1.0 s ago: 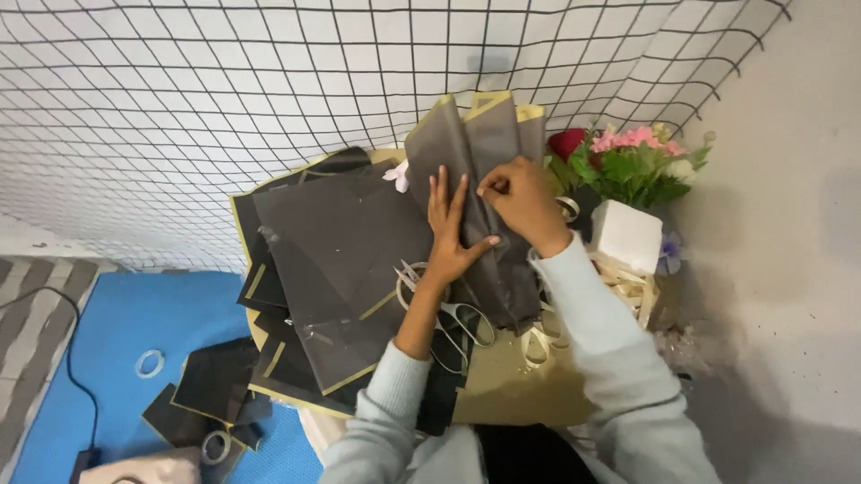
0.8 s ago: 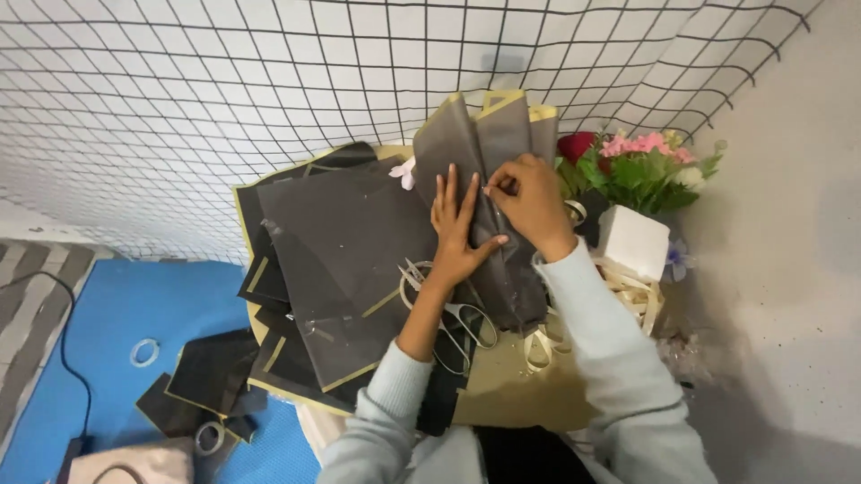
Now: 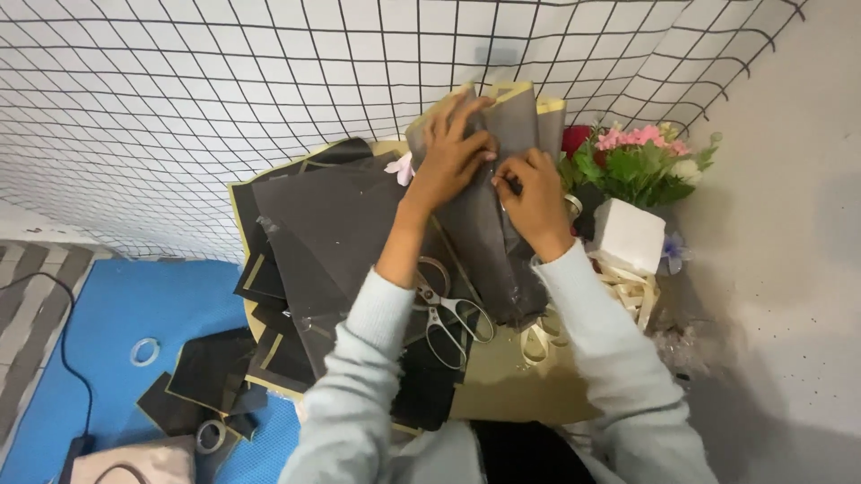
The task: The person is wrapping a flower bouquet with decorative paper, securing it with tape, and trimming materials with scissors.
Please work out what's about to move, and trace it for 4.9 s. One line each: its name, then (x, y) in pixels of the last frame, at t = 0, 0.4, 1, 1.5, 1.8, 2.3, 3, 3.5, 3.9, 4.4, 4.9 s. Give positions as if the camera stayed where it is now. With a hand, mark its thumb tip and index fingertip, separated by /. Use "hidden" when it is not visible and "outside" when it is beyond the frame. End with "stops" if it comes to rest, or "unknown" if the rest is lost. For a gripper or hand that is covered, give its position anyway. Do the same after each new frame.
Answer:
left hand: (492, 149)/(489, 156) (493, 150)/(486, 145) (491, 229)/(479, 190) (499, 232)/(490, 192) (500, 232)/(490, 193) (501, 231)/(490, 192) (501, 231)/(491, 193) (501, 230)/(491, 192) (501, 230)/(491, 193) (502, 232)/(492, 193) (505, 231)/(481, 187)
right hand: (496, 177)/(500, 180) (515, 203)/(520, 200) (508, 228)/(505, 211) (501, 218)/(496, 199) (500, 222)/(496, 196) (493, 221)/(497, 194) (502, 213)/(500, 198) (502, 210)/(498, 196) (500, 211)/(499, 194) (502, 214)/(503, 187) (502, 193)/(518, 149)

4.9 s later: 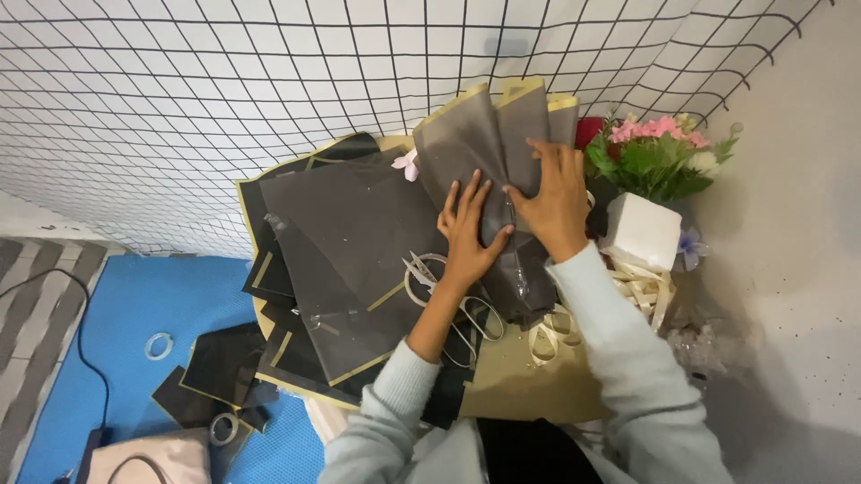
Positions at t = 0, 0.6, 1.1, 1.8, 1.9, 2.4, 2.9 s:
flower bouquet wrapped in gray gold-edged paper: (502, 196) (502, 194) (497, 200) (443, 225) (443, 219) (470, 207) (525, 150)
left hand: (515, 226)/(491, 182) (511, 226)/(497, 187) (485, 202)/(495, 183) (384, 226)/(410, 225) (386, 224)/(412, 221) (405, 205)/(430, 195) (417, 205)/(441, 188)
right hand: (512, 188)/(529, 142) (506, 170)/(524, 157) (570, 217)/(585, 216) (510, 274)/(553, 237) (520, 273)/(531, 245) (498, 285)/(507, 260) (512, 240)/(530, 237)

